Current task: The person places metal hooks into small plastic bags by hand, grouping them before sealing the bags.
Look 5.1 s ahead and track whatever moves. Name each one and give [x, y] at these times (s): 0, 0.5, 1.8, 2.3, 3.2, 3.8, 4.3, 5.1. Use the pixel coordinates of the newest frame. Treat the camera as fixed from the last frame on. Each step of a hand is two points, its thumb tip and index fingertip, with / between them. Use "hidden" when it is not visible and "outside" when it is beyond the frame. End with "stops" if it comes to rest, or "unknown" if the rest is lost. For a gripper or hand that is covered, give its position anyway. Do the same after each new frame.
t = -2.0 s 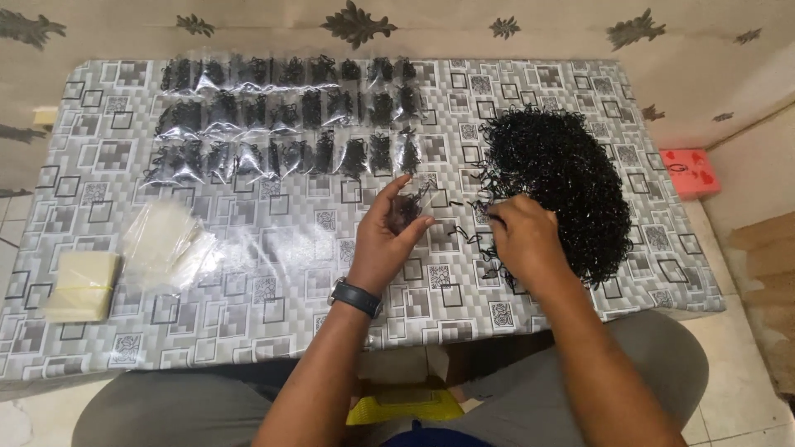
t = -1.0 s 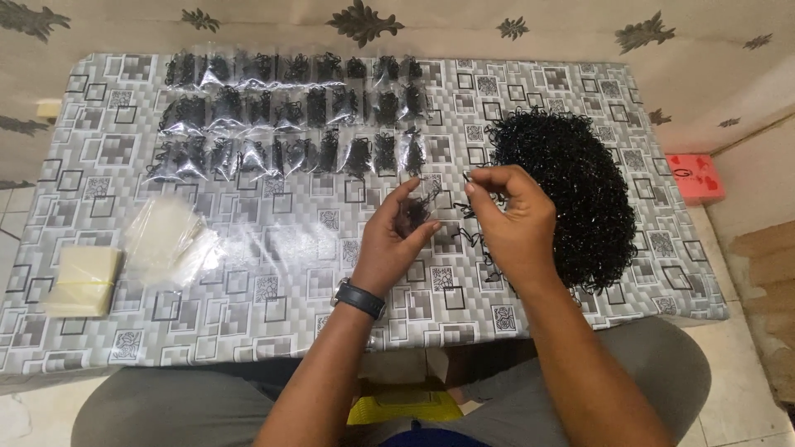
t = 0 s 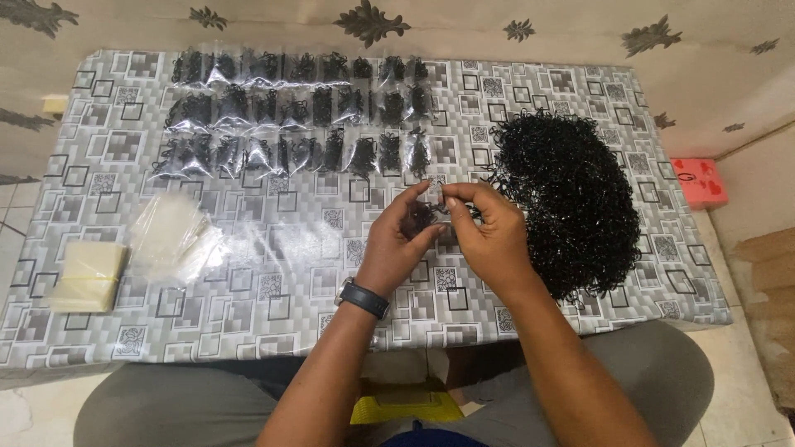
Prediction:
left hand: [442, 226]/[427, 180] [441, 227]/[425, 179] [435, 225]/[427, 179] [433, 220]/[432, 185] stops
right hand: [452, 200]/[442, 193] [454, 200]/[443, 191] [451, 220]/[456, 198] stops

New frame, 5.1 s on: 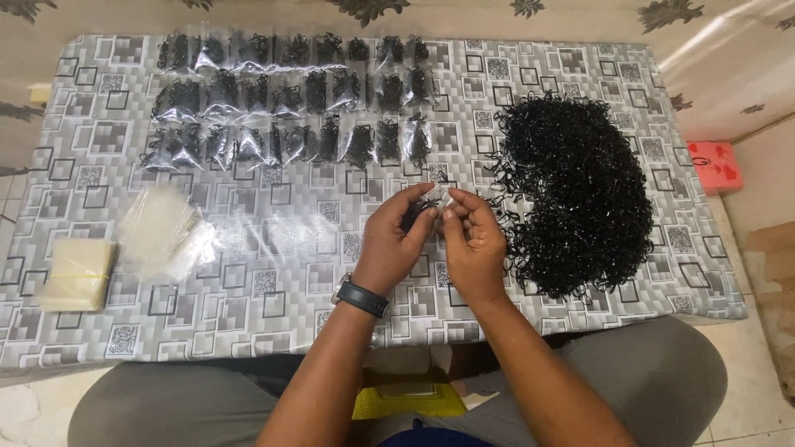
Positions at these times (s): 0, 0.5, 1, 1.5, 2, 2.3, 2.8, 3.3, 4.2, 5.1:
small clear plastic bag of black hooks: [426, 207] [425, 207] [431, 209] [430, 220] [422, 227] [422, 227] [418, 221] [419, 213] [423, 223] [432, 211]
left hand: [432, 208]/[432, 181] [430, 208]/[433, 185] [429, 208]/[438, 195] [423, 210]/[434, 205] [434, 236]/[429, 209] [432, 237]/[425, 207] [421, 223]/[421, 199] [434, 218]/[432, 184] [435, 241]/[430, 194] [428, 219]/[443, 192]
right hand: [449, 214]/[452, 191] [448, 215]/[451, 192] [445, 218]/[446, 195] [444, 220]/[441, 211] [449, 222]/[442, 226] [442, 224]/[438, 234] [438, 216]/[434, 224] [441, 211]/[433, 213] [437, 215]/[423, 219] [481, 225]/[480, 218]

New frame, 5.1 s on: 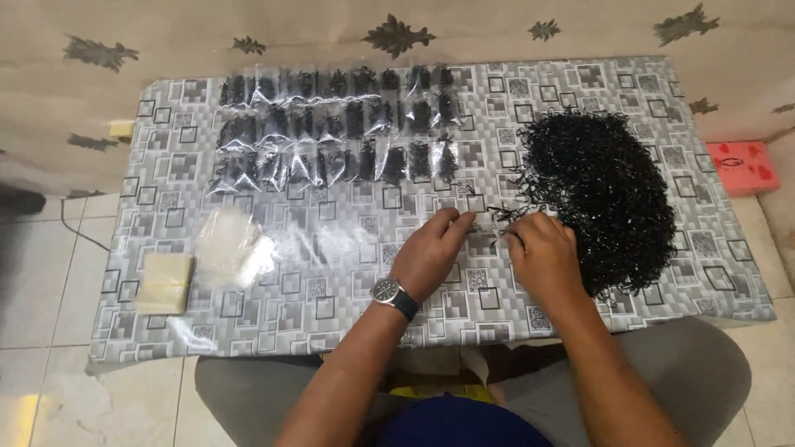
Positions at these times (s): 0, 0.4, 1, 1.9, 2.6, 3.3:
small clear plastic bag of black hooks: [465, 228] [460, 227] [456, 226] [453, 242] [456, 243] [442, 244]
small black metal hook: hidden [497, 242] [521, 250] [475, 224] hidden hidden
left hand: [461, 236]/[474, 212] [457, 234]/[472, 210] [454, 233]/[468, 206] [456, 260]/[441, 219] [456, 259]/[447, 221] [449, 255]/[446, 235]
right hand: [509, 240]/[508, 232] [499, 247]/[494, 241] [523, 259]/[525, 248] [481, 226]/[484, 210] [487, 228]/[479, 200] [508, 239]/[498, 232]

